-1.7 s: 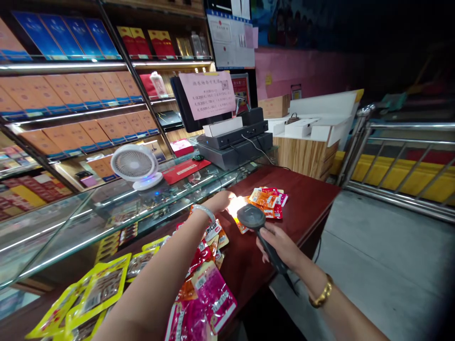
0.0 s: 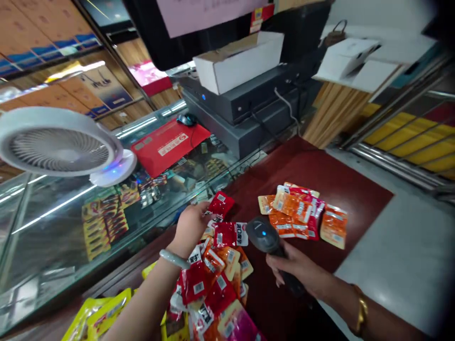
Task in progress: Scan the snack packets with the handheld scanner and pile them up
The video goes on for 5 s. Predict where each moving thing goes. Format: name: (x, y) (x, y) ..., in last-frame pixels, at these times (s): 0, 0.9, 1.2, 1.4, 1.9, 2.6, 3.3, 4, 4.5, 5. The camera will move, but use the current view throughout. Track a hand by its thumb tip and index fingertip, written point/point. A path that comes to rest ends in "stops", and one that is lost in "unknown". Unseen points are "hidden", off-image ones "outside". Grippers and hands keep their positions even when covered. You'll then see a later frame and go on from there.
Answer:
black handheld barcode scanner: (274, 248) (325, 250) (344, 255) (342, 272) (313, 276) (278, 281) (249, 264) (272, 285) (272, 271) (269, 279)
red snack packet: (220, 205) (269, 234) (291, 216) stops
red snack packet: (231, 234) (231, 234) (231, 234) (284, 266) (264, 250) (256, 200) stops
orange snack packet: hidden (203, 221) (203, 221) (203, 221) (203, 221) (203, 221) (225, 216) (263, 212) (263, 212) hidden
orange snack packet: hidden hidden hidden hidden hidden hidden hidden (221, 247) (240, 236) (263, 219)
left hand: (212, 216)/(212, 208) (267, 234)/(264, 239) (285, 233)/(275, 218) (275, 265)/(269, 247) (249, 249)/(254, 248) (202, 231)/(190, 228) (227, 221)/(223, 220) (214, 234)/(207, 231) (235, 225)/(232, 218) (215, 273)/(209, 259)
right hand: (270, 259)/(267, 252) (322, 268)/(318, 266) (338, 271)/(334, 267) (335, 286)/(333, 281) unknown

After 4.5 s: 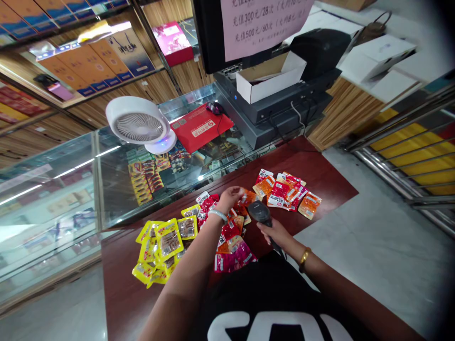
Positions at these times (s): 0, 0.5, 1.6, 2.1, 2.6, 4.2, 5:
black handheld barcode scanner: (262, 217) (260, 221) (255, 226) (257, 226) (255, 228) (255, 218) (268, 222)
orange snack packet: (247, 198) (263, 191) hidden hidden hidden hidden hidden
orange snack packet: hidden (229, 203) (273, 190) hidden hidden hidden hidden
orange snack packet: hidden (239, 209) (239, 209) (239, 207) (237, 210) (262, 196) hidden
orange snack packet: hidden hidden hidden hidden hidden (243, 204) (255, 202)
left hand: (244, 192)/(242, 188) (227, 217)/(223, 210) (244, 200)/(243, 197) (238, 220)/(239, 211) (234, 205)/(230, 206) (240, 209)/(240, 206) (245, 230)/(244, 218)
right hand: (256, 224)/(260, 224) (254, 229)/(257, 227) (250, 236)/(250, 231) (253, 234)/(256, 232) (252, 238)/(252, 233) (250, 228)/(252, 225) (262, 228)/(265, 229)

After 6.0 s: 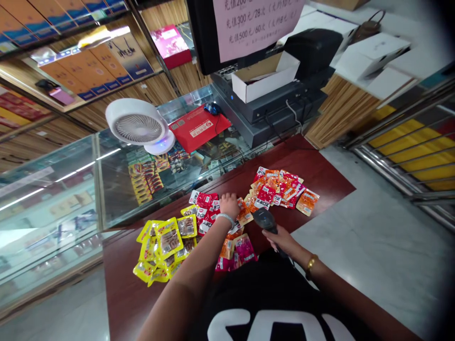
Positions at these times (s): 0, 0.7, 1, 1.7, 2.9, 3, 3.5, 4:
black handheld barcode scanner: (267, 224) (262, 225) (266, 226) (263, 230) (258, 230) (261, 229) (268, 230) (256, 231)
orange snack packet: (244, 214) (241, 207) (265, 196) (273, 194) hidden hidden hidden hidden
magenta snack packet: (244, 248) (244, 248) (244, 248) (244, 248) (244, 216) (246, 213) (271, 192) (271, 192)
left hand: (242, 205)/(237, 196) (239, 205)/(233, 199) (260, 191)/(254, 190) (241, 246)/(242, 233) (240, 221)/(241, 215) (241, 218)/(242, 213) (256, 195)/(256, 188) (227, 222)/(213, 211)
right hand: (261, 230)/(266, 233) (258, 234)/(259, 231) (261, 234)/(262, 231) (260, 241)/(260, 236) (256, 241)/(255, 235) (258, 240)/(257, 234) (265, 239)/(264, 235) (254, 242)/(253, 235)

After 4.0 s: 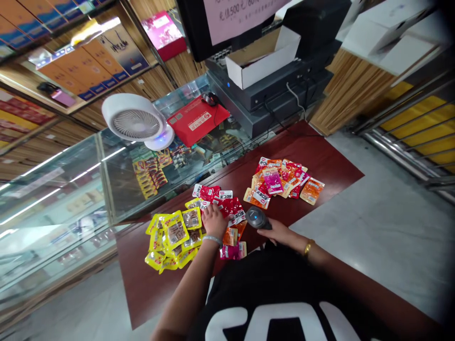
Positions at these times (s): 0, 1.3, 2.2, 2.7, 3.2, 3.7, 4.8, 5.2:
black handheld barcode scanner: (259, 221) (251, 222) (274, 218) (261, 221) (259, 219) (267, 217) (260, 218) (258, 216)
red snack packet: (237, 216) (233, 214) (278, 205) stops
red snack packet: (227, 201) (227, 201) (227, 201) (234, 199) (233, 204) (267, 182) (278, 177) (278, 177)
left hand: (229, 213)/(215, 204) (228, 228)/(222, 221) (259, 207)/(258, 205) (234, 204)/(228, 189) (229, 202)/(224, 196) (260, 184)/(255, 180) (243, 220)/(231, 217) (237, 216)/(235, 210)
right hand: (256, 231)/(256, 225) (249, 235)/(248, 229) (270, 229)/(270, 224) (259, 233)/(258, 226) (257, 230)/(257, 226) (264, 227)/(264, 224) (257, 229)/(257, 223) (256, 227)/(256, 221)

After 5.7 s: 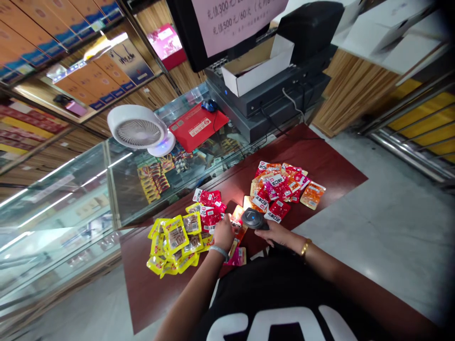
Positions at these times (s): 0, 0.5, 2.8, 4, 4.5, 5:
black handheld barcode scanner: (255, 221) (269, 220) (286, 213) (251, 226) (252, 226) (254, 220)
red snack packet: (237, 220) (244, 205) hidden hidden hidden hidden
orange snack packet: (230, 243) (230, 243) (274, 182) (274, 189) stops
red snack packet: hidden hidden hidden (227, 221) (233, 218) (234, 212)
left hand: (234, 227)/(230, 218) (241, 214)/(237, 206) (273, 191)/(268, 180) (216, 221)/(215, 220) (228, 219)/(226, 210) (231, 218)/(228, 210)
right hand: (255, 232)/(254, 229) (267, 231)/(266, 227) (281, 222)/(281, 221) (251, 239)/(249, 230) (252, 240)/(250, 232) (252, 231)/(253, 227)

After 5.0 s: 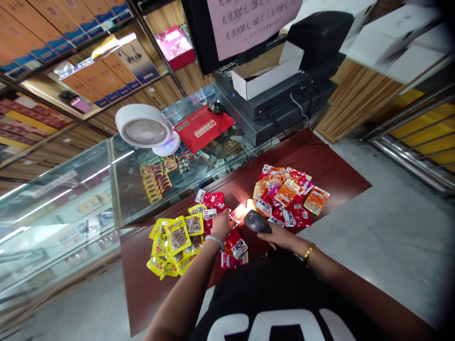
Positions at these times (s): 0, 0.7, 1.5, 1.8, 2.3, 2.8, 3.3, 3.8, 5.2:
black handheld barcode scanner: (258, 224) (257, 214) (249, 207) (255, 209) (256, 215) (251, 215) (255, 212) (254, 211) (255, 216)
red snack packet: (237, 215) (252, 184) (252, 184) (252, 184) hidden hidden hidden hidden hidden
red snack packet: hidden (218, 199) (226, 196) (259, 197) (259, 197) hidden hidden hidden hidden
red snack packet: hidden hidden hidden hidden (230, 215) (237, 203) (256, 181) (256, 181) hidden
red snack packet: hidden hidden hidden hidden (221, 199) (221, 198) (221, 198) (234, 205) (260, 184)
red snack packet: (205, 198) (205, 198) (205, 198) (205, 198) (205, 198) (205, 198) (205, 198) (205, 198) (224, 200)
left hand: (235, 221)/(231, 213) (221, 205)/(217, 197) (229, 194)/(230, 196) (239, 182)/(240, 178) (230, 212)/(229, 212) (237, 196)/(236, 201) (223, 203)/(214, 196) (232, 202)/(233, 199) (223, 199)/(215, 194)
right hand: (257, 235)/(257, 230) (255, 224)/(256, 221) (246, 218)/(247, 216) (251, 218)/(254, 218) (254, 226)/(256, 223) (249, 225)/(250, 222) (253, 223)/(256, 221) (252, 221)/(253, 218) (252, 226)/(254, 223)

